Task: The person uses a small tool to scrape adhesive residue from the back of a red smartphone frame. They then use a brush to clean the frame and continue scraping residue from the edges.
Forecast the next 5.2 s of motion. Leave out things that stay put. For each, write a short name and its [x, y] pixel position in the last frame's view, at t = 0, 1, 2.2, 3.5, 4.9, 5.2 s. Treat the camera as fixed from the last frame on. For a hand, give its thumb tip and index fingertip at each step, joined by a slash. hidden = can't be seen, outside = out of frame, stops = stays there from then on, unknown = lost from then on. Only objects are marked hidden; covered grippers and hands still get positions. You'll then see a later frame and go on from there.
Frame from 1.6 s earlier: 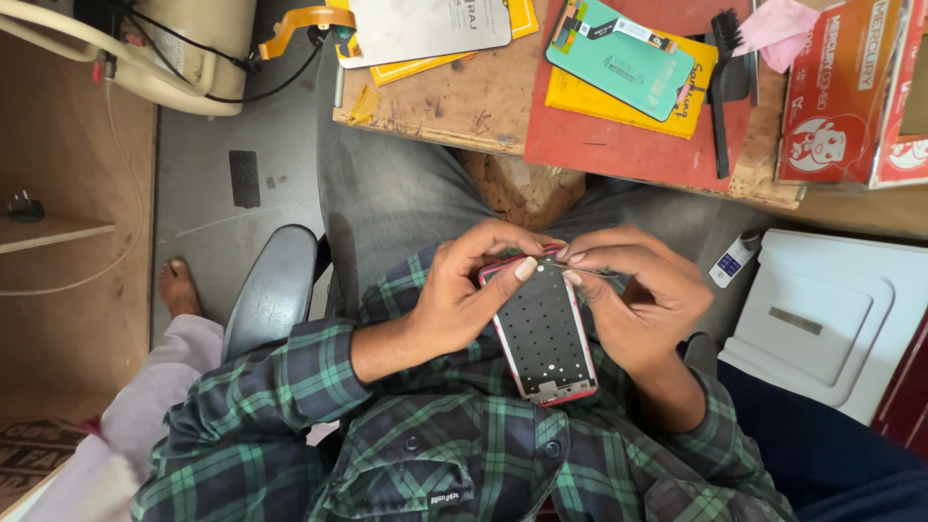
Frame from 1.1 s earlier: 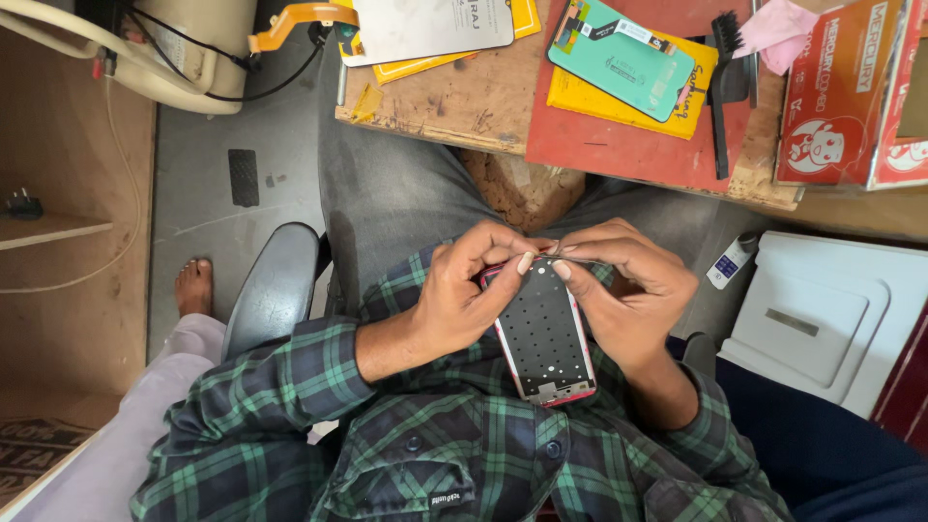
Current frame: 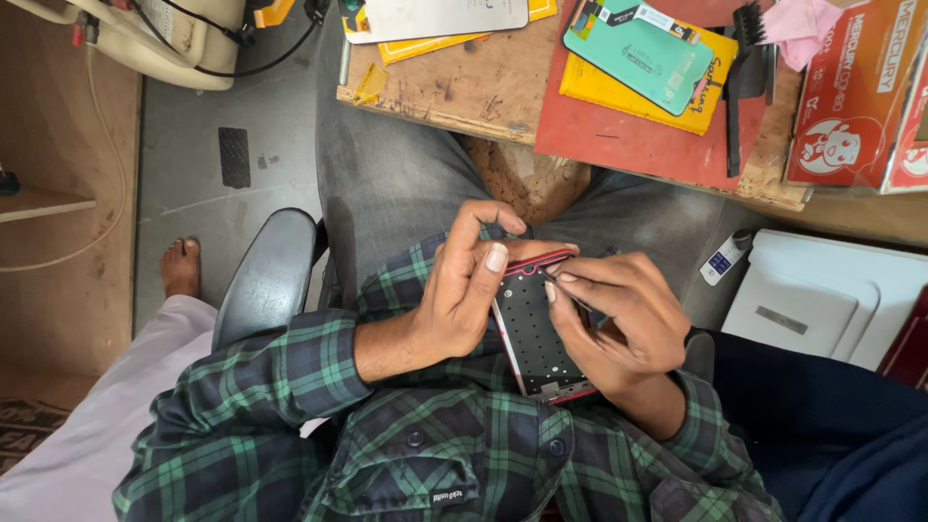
red smartphone frame: [542, 328] [532, 310] [519, 303] [520, 295] [511, 273] [510, 275]
small metal scraping tool: [558, 283] [538, 264] [525, 263] [530, 246] [515, 232] [483, 245]
left hand: [500, 247]/[515, 228] [488, 234]/[507, 208] [480, 230]/[501, 201] [484, 228]/[505, 191] [453, 202]/[514, 218] [457, 200]/[513, 222]
right hand: [551, 278]/[571, 276] [535, 262]/[554, 258] [517, 261]/[539, 260] [523, 242]/[549, 249] [514, 233]/[535, 227] [487, 248]/[501, 245]

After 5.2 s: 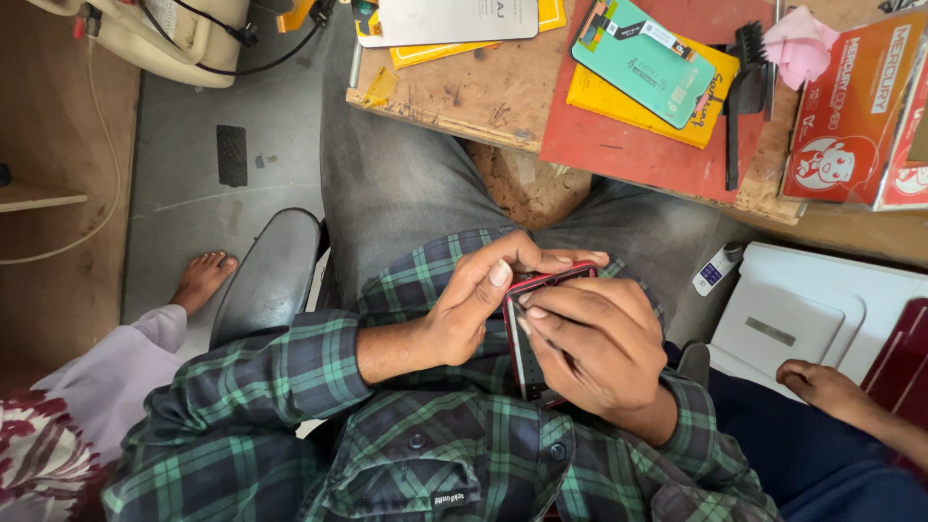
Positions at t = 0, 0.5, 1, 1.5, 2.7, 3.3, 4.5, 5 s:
red smartphone frame: [548, 335] [547, 334] [547, 335] [580, 418] [519, 336] [511, 339] [508, 340] [514, 334]
small metal scraping tool: [523, 306] [524, 308] [524, 309] hidden [540, 291] [530, 296] [505, 313] [503, 316]
left hand: [504, 267]/[549, 283] [501, 266]/[555, 281] [506, 271]/[552, 280] [485, 433]/[598, 376] [516, 344]/[553, 256] [514, 347]/[546, 261] [506, 349]/[549, 261] [526, 344]/[553, 256]
right hand: [525, 306]/[543, 310] [528, 306]/[546, 309] [534, 303]/[549, 303] [682, 384]/[715, 375] [537, 295]/[553, 293] [531, 298]/[542, 299] [511, 315]/[526, 315] [496, 321]/[514, 324]

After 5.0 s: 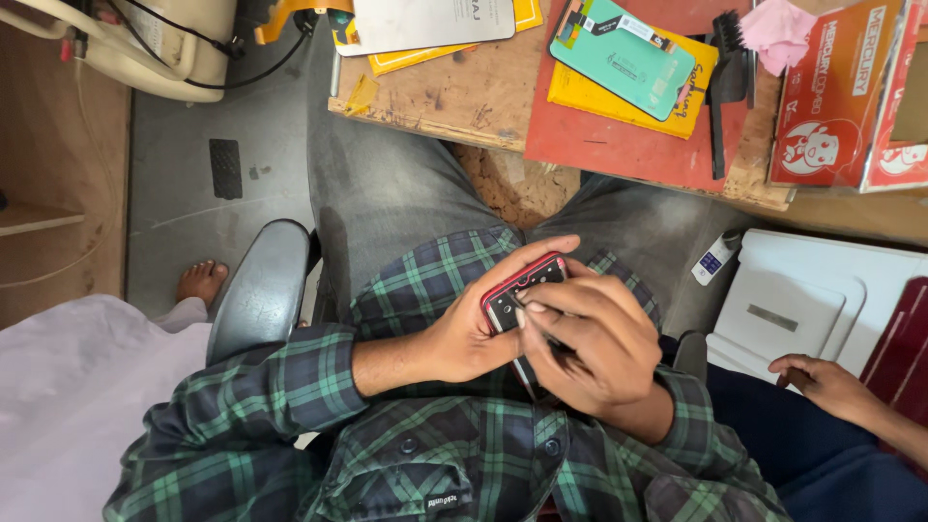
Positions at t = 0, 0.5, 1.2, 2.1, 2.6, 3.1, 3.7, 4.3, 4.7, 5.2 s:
red smartphone frame: [531, 322] [543, 320] [558, 318] [632, 399] [541, 328] [539, 330] [543, 329] [538, 310] [554, 235] [546, 214]
small metal scraping tool: [521, 303] [511, 319] [533, 306] [632, 286] [680, 276] [589, 264] [588, 259] hidden hidden hidden
left hand: [544, 332]/[566, 241] [555, 332]/[581, 246] [561, 331]/[594, 246] [635, 411]/[689, 342] [544, 228]/[622, 288] [545, 242]/[599, 304] [545, 247]/[595, 295] [548, 219]/[604, 242] [538, 153]/[605, 161] [538, 120]/[607, 149]
right hand: [513, 309]/[533, 311] [513, 321]/[532, 320] [536, 304]/[552, 303] [682, 378]/[709, 369] [689, 274]/[696, 268] [594, 268]/[608, 257] [591, 263]/[607, 254] [564, 260]/[575, 254] [499, 322]/[498, 313] [550, 303]/[528, 297]

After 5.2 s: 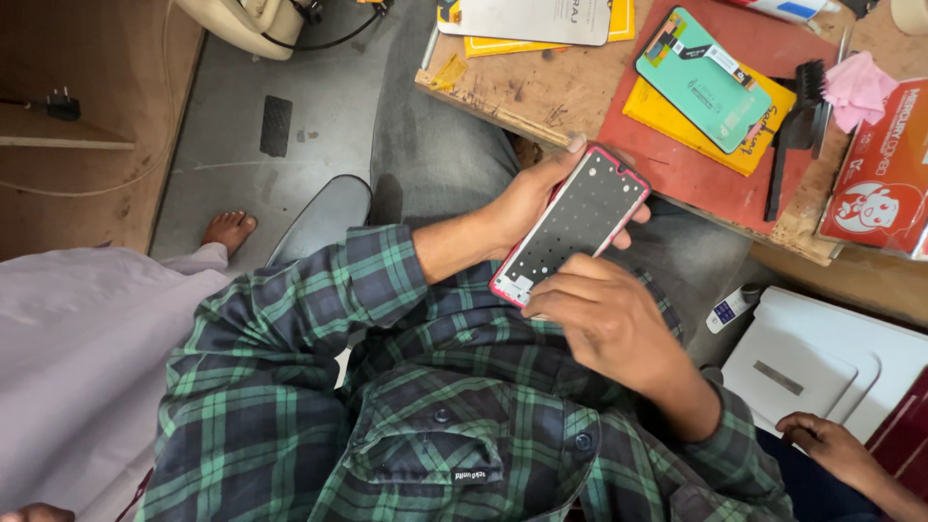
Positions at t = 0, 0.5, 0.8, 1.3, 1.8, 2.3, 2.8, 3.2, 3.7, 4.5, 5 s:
red smartphone frame: [570, 229] [555, 199] [520, 161] [557, 402] [569, 298] [564, 298] [564, 298] [564, 299] [552, 297] [557, 291] [574, 298]
small metal scraping tool: hidden [663, 237] [544, 261] [639, 297] [621, 265] [607, 239] [601, 245] [603, 246] hidden hidden [594, 257]
left hand: [582, 132]/[647, 175] [529, 98]/[607, 108] [442, 119]/[511, 58] [486, 361]/[636, 198] [563, 305]/[596, 235] [563, 305]/[594, 228] [569, 307]/[599, 219] [568, 307]/[594, 222] [556, 308]/[596, 229] [567, 317]/[599, 241] [603, 306]/[618, 225]
right hand: [557, 321]/[536, 309] [658, 257]/[665, 229] [543, 276]/[529, 260] [659, 362]/[643, 339] [674, 230]/[672, 207] [611, 243]/[628, 235] [598, 245]/[617, 242] [593, 242]/[613, 245] [565, 259]/[583, 261] [544, 271]/[562, 275] [577, 250]/[594, 256]

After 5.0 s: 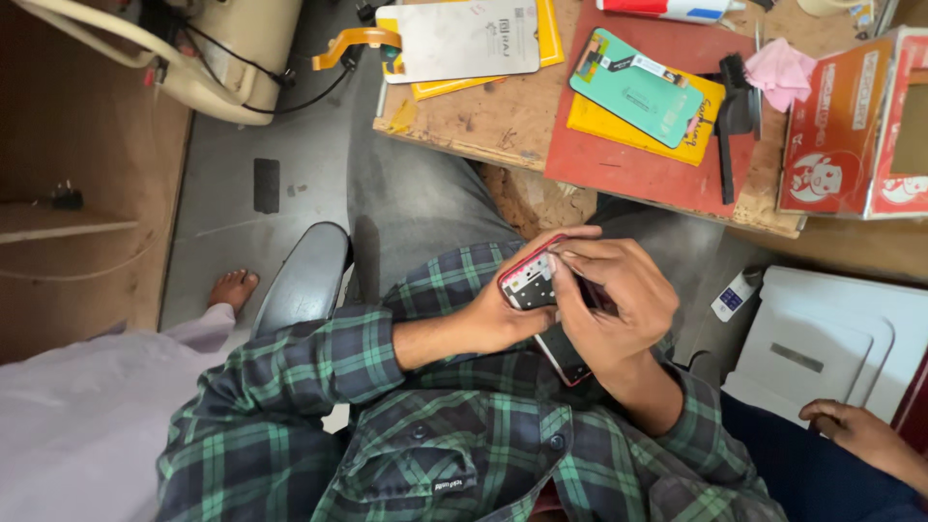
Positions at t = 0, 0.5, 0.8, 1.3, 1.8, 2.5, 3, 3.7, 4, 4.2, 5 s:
red smartphone frame: [552, 309] [553, 311] [552, 312] [541, 314] [542, 314] [529, 316] [529, 382] [532, 342] [527, 342] [529, 343] [532, 297]
small metal scraping tool: [563, 264] [544, 284] [531, 281] [514, 300] [565, 269] [544, 264] [545, 268] [546, 275] [547, 277] [548, 272] hidden
left hand: [582, 313]/[586, 229] [553, 316]/[592, 242] [567, 312]/[592, 245] [559, 319]/[579, 253] [542, 323]/[577, 238] [531, 324]/[555, 236] [536, 388]/[586, 321] [502, 241]/[593, 302] [500, 247]/[576, 315] [505, 249]/[578, 315] [495, 201]/[587, 243]
right hand: [546, 260]/[562, 264] [546, 283]/[552, 272] [537, 282]/[544, 269] [518, 303]/[527, 299] [551, 263]/[566, 273] [546, 268]/[562, 272] [625, 426]/[657, 425] [603, 285]/[604, 285] [549, 279]/[562, 272] [555, 276]/[566, 268] [503, 328]/[503, 324]

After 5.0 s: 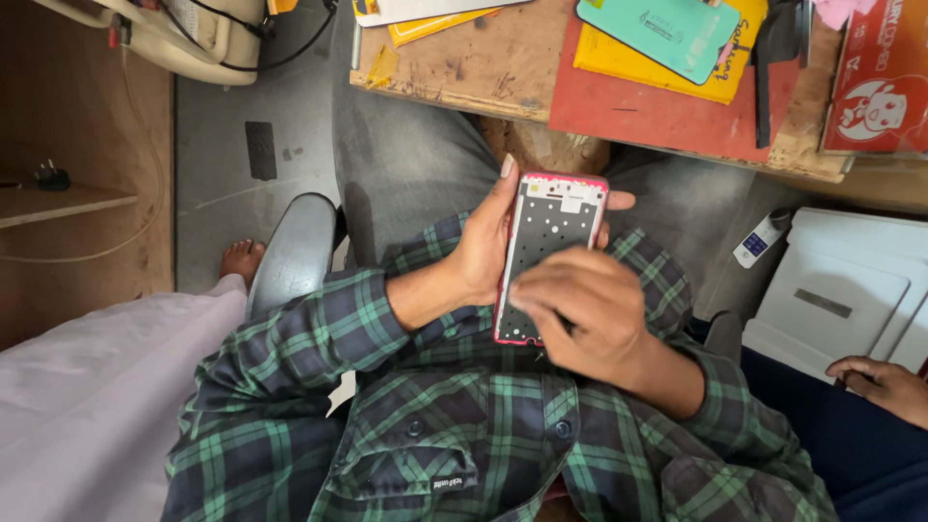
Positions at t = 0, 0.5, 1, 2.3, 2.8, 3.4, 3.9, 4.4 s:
red smartphone frame: [551, 257] [540, 225] [535, 218] [533, 230] [530, 231] [511, 240] [489, 249] [382, 131]
small metal scraping tool: hidden hidden hidden hidden hidden hidden [686, 126] [662, 119]
black cleaning brush: [763, 70] [763, 70] [763, 70] [763, 70] [763, 70] [763, 70] [726, 39] [726, 44]
left hand: [506, 151]/[612, 194] [494, 127]/[599, 160] [490, 117]/[591, 149] [496, 134]/[585, 160] [496, 134]/[584, 163] [488, 138]/[569, 180] [482, 180]/[543, 205] [304, 102]/[388, 55]
right hand: [520, 293]/[520, 289] [509, 311]/[507, 307] [507, 306]/[508, 297] [507, 305]/[493, 307] [509, 302]/[491, 309] [514, 315]/[496, 314] [685, 124]/[691, 112] [713, 71]/[731, 58]

